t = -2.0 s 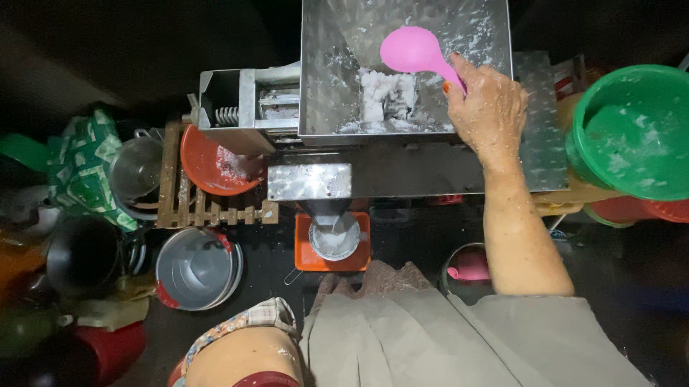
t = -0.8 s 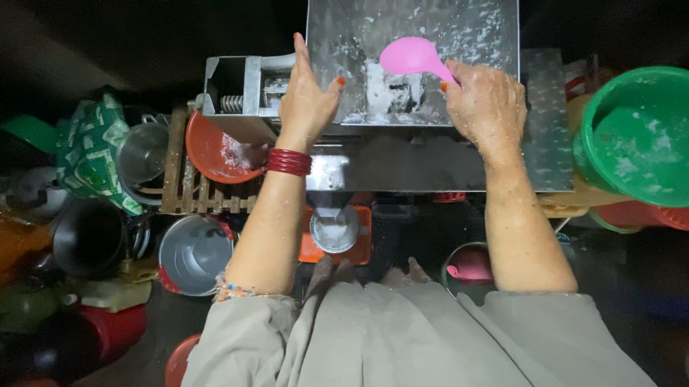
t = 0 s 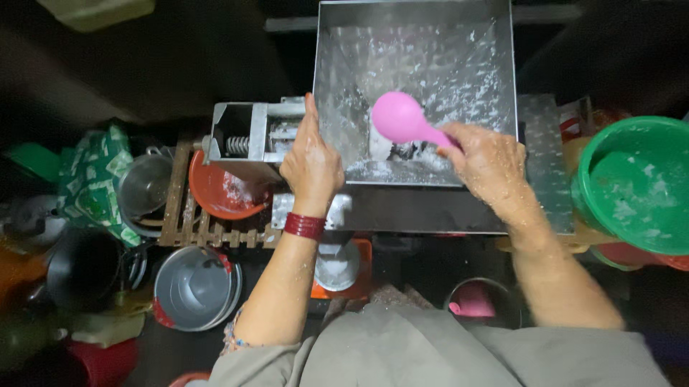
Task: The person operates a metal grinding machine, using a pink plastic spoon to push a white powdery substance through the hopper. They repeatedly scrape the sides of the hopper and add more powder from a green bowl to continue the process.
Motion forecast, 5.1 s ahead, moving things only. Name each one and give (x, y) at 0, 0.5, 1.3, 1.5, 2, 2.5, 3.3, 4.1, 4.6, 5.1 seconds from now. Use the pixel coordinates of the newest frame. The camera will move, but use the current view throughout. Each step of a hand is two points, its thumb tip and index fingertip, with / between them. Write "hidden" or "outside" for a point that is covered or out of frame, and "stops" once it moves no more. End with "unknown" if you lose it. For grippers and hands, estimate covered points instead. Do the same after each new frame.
pink plastic spoon: (406, 120) (390, 115) (416, 107) (409, 142) (393, 129) (419, 112) (419, 121) (419, 116) (416, 119) (413, 116)
left hand: (322, 145)/(306, 91) (322, 149)/(308, 94) (320, 151)/(306, 93) (321, 149)/(307, 92) (323, 143)/(309, 89) (330, 136)/(310, 86) (346, 123)/(329, 116) (333, 132)/(313, 96) (339, 140)/(306, 92) (332, 144)/(301, 96)
right hand: (439, 148)/(444, 131) (412, 104)/(419, 105) (428, 101)/(441, 94) (431, 115)/(434, 115) (430, 122)/(435, 123) (451, 138)/(450, 122) (461, 138)/(453, 123) (458, 137)/(456, 122) (449, 138)/(448, 123) (449, 143)/(445, 120)

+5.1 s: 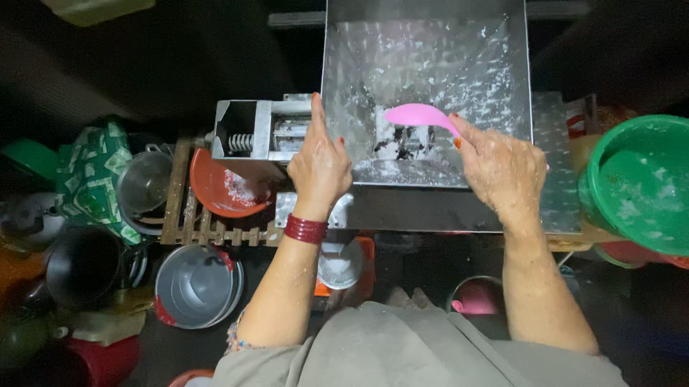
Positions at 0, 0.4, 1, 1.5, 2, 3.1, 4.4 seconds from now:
pink plastic spoon: (422, 115) (421, 118) (416, 127) (407, 149) (393, 75) (404, 129) (426, 119)
right hand: (459, 143)/(456, 118) (457, 149)/(454, 121) (451, 149)/(446, 127) (440, 150)/(440, 150) (430, 101)/(424, 102) (415, 118)/(429, 107) (465, 143)/(463, 129)

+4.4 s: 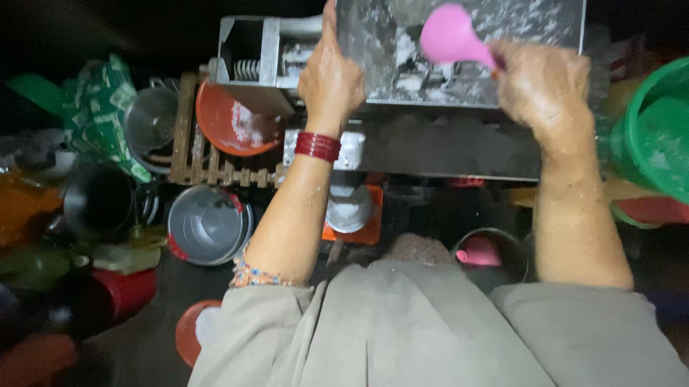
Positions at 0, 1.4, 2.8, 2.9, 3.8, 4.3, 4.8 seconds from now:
pink plastic spoon: (453, 38) (450, 18) (452, 17) (452, 16) (456, 8) stops
right hand: (495, 67)/(495, 51) (482, 58)/(484, 39) (485, 61)/(490, 41) (485, 60)/(492, 41) (489, 55)/(491, 42) (488, 56)/(489, 45) (486, 56)/(489, 48)

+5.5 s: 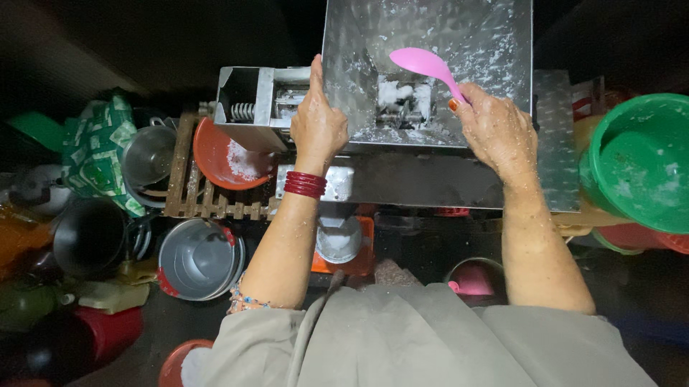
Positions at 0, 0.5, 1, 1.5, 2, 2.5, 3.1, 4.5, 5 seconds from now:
pink plastic spoon: (425, 63) (426, 63) (413, 86) (400, 100) (404, 106) (419, 73) (431, 81) (430, 86) (428, 76)
left hand: (332, 112)/(312, 53) (333, 112)/(313, 51) (335, 116)/(314, 54) (335, 118)/(315, 56) (335, 115)/(314, 54) (339, 112)/(316, 54) (341, 107)/(315, 50) (343, 104)/(318, 49) (365, 85)/(311, 47)
right hand: (456, 102)/(459, 93) (459, 102)/(462, 93) (468, 93)/(446, 81) (412, 78)/(417, 78) (415, 78)/(427, 77) (454, 73)/(459, 69) (463, 103)/(458, 82) (458, 104)/(460, 89) (456, 98)/(461, 78)

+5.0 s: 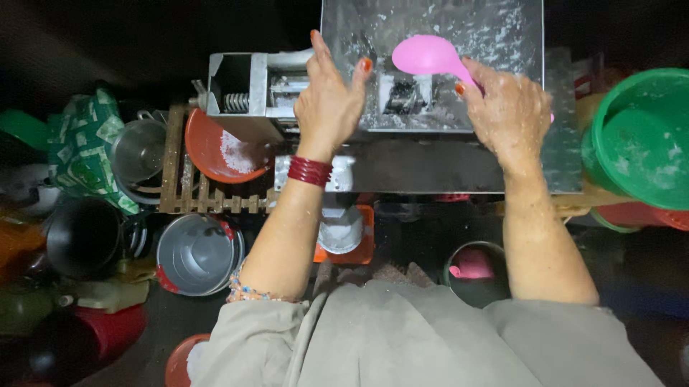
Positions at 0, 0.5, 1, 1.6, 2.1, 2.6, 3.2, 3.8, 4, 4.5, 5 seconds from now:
left hand: (365, 69)/(307, 29) (350, 87)/(308, 36) (348, 89)/(310, 36) (344, 91)/(309, 36) stops
right hand: (462, 80)/(466, 58) (461, 90)/(466, 63) (461, 99)/(464, 67) (461, 93)/(466, 65) (461, 86)/(464, 62) (460, 85)/(463, 65) (460, 89)/(462, 65) stops

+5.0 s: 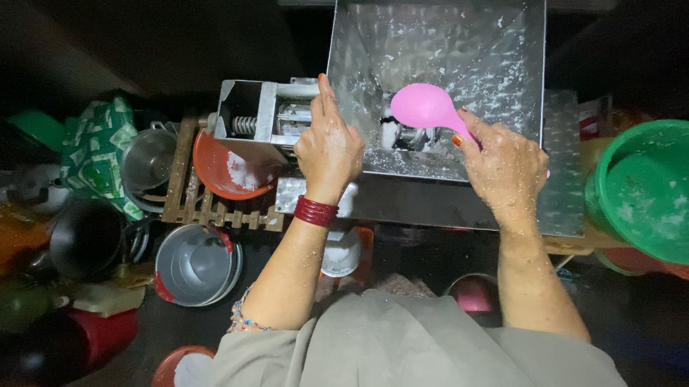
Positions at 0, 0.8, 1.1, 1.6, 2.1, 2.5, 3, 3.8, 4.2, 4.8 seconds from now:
pink plastic spoon: (430, 108) (428, 87) (401, 106) (407, 124) (398, 126) (405, 111) (411, 137) (403, 109) (414, 79) (411, 81)
left hand: (346, 128)/(317, 72) (347, 128)/(316, 72) (346, 129)/(316, 73) (345, 129)/(317, 73) (344, 128)/(316, 72) (347, 128)/(318, 72) (351, 120)/(320, 67) (353, 112)/(332, 83) (349, 123)/(318, 67) (347, 131)/(316, 73)
right hand: (458, 136)/(463, 112) (470, 95)/(457, 81) (429, 94)/(440, 98) (441, 123)/(441, 122) (431, 131)/(424, 123) (441, 127)/(441, 128) (440, 132)/(448, 134) (438, 134)/(435, 120) (449, 121)/(445, 100) (446, 132)/(443, 105)

